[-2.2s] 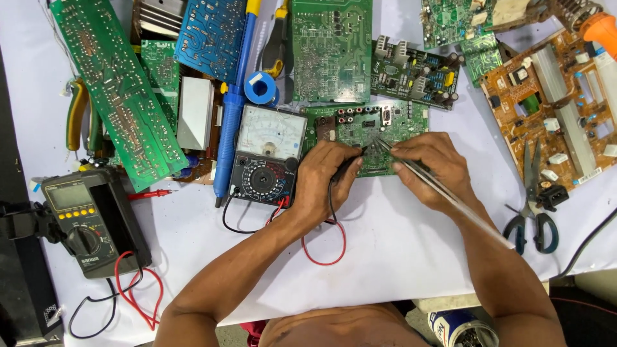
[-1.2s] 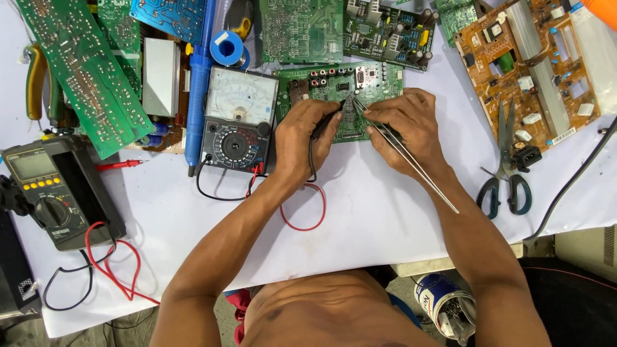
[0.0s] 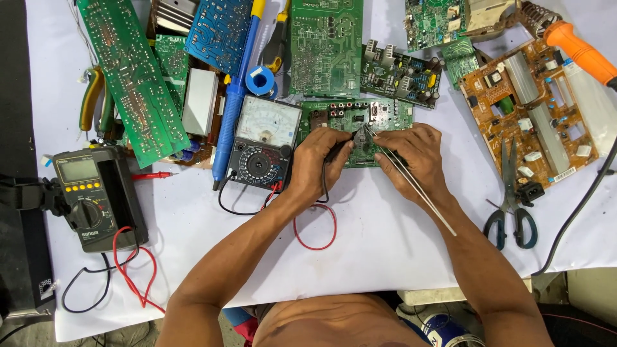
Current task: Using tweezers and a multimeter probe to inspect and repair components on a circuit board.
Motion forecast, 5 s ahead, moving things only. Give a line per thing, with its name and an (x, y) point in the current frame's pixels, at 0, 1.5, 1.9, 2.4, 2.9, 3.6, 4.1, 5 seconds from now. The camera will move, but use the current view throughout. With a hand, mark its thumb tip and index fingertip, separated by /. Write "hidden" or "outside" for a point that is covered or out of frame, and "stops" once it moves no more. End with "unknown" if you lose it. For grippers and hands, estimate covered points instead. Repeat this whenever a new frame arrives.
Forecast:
long metal tweezers: (411, 180) (418, 179) (417, 179) (421, 177) (408, 177) (416, 181) (423, 177) (415, 180)

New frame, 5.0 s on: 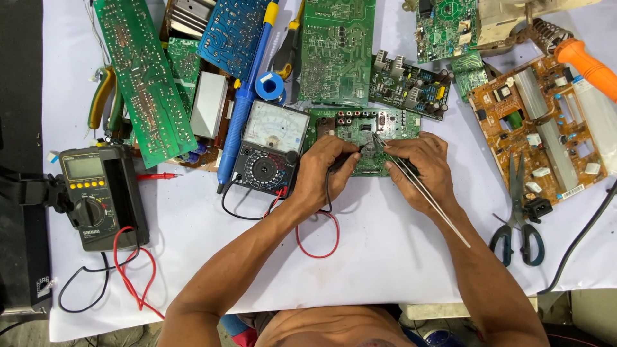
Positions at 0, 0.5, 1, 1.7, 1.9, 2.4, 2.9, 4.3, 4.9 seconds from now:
long metal tweezers: (421, 191) (422, 193) (429, 186) (427, 186) (426, 186) (424, 187) (416, 188) (417, 177) (407, 175)
left hand: (357, 154)/(358, 150) (354, 150)/(355, 145) (355, 152)/(356, 149) (354, 154)/(355, 150) (349, 147)/(351, 142) (354, 152)/(354, 149) (356, 154)/(356, 151) (340, 144)/(340, 143) (341, 139)/(342, 138)
right hand: (385, 161)/(386, 154) (382, 165)/(383, 156) (383, 162)/(384, 153) (387, 160)/(389, 152) (384, 161)/(384, 153) (384, 162)/(386, 153) (380, 160)/(381, 148) (368, 152)/(371, 146) (365, 151)/(366, 143)

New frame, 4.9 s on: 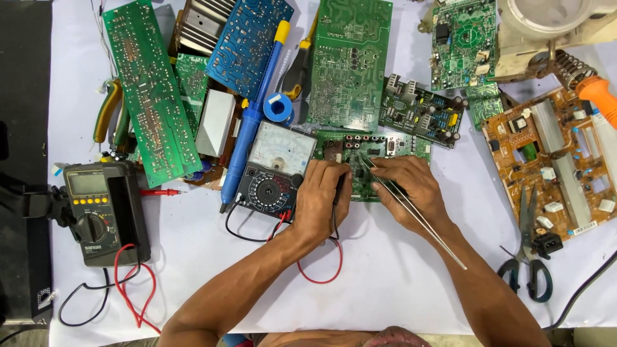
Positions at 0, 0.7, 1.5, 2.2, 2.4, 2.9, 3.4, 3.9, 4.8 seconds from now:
long metal tweezers: (415, 212) (417, 212) (443, 224) (431, 223) (439, 223) (438, 220) (433, 222) (436, 224) (443, 223)
black multimeter probe: (340, 187) (340, 188) (344, 184) (353, 179) (351, 181) (345, 180) (348, 182) (349, 187) (343, 183)
left hand: (349, 171)/(349, 171) (349, 175)/(349, 173) (357, 175)/(357, 171) (366, 172)/(364, 167) (364, 173)/(363, 169) (359, 172)/(359, 168) (363, 174)/(362, 172) (365, 180)/(363, 178) (357, 176)/(357, 172)
right hand: (372, 182)/(374, 176) (373, 183)/(375, 177) (403, 190)/(404, 185) (395, 187)/(393, 181) (398, 189)/(395, 184) (399, 187)/(398, 180) (396, 189)/(395, 181) (397, 191)/(397, 185) (400, 190)/(401, 186)

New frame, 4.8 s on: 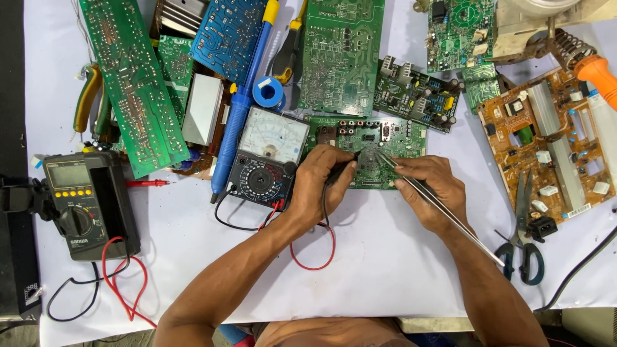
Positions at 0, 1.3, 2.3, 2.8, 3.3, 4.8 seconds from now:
long metal tweezers: (440, 209) (429, 211) (428, 210) (441, 217) (438, 205) (425, 199)
black multimeter probe: (337, 171) (339, 173) (341, 174) (343, 178) (356, 177) (356, 174)
left hand: (352, 163)/(351, 159) (357, 168)/(355, 164) (358, 170)/(357, 165) (360, 171)/(357, 166) (369, 172)/(369, 163) (372, 163)/(369, 164)
right hand: (396, 177)/(397, 173) (389, 181)/(392, 174) (389, 183)/(392, 175) (395, 186)/(398, 183) (407, 169)/(408, 164) (405, 159)/(405, 158)

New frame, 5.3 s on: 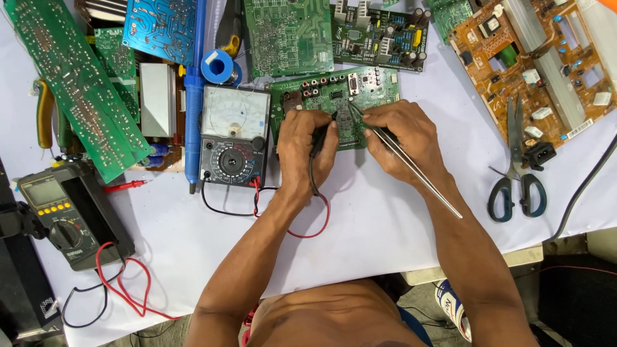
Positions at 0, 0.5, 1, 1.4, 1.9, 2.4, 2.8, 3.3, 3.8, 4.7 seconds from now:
right hand: (367, 125)/(366, 127) (361, 134)/(362, 133) (359, 130)/(361, 127) (358, 136)/(361, 132) (364, 127)/(366, 126) (357, 134)/(362, 129) (357, 134)/(359, 128) (355, 131)/(356, 129) (356, 136)/(357, 130) (359, 131)/(360, 125)

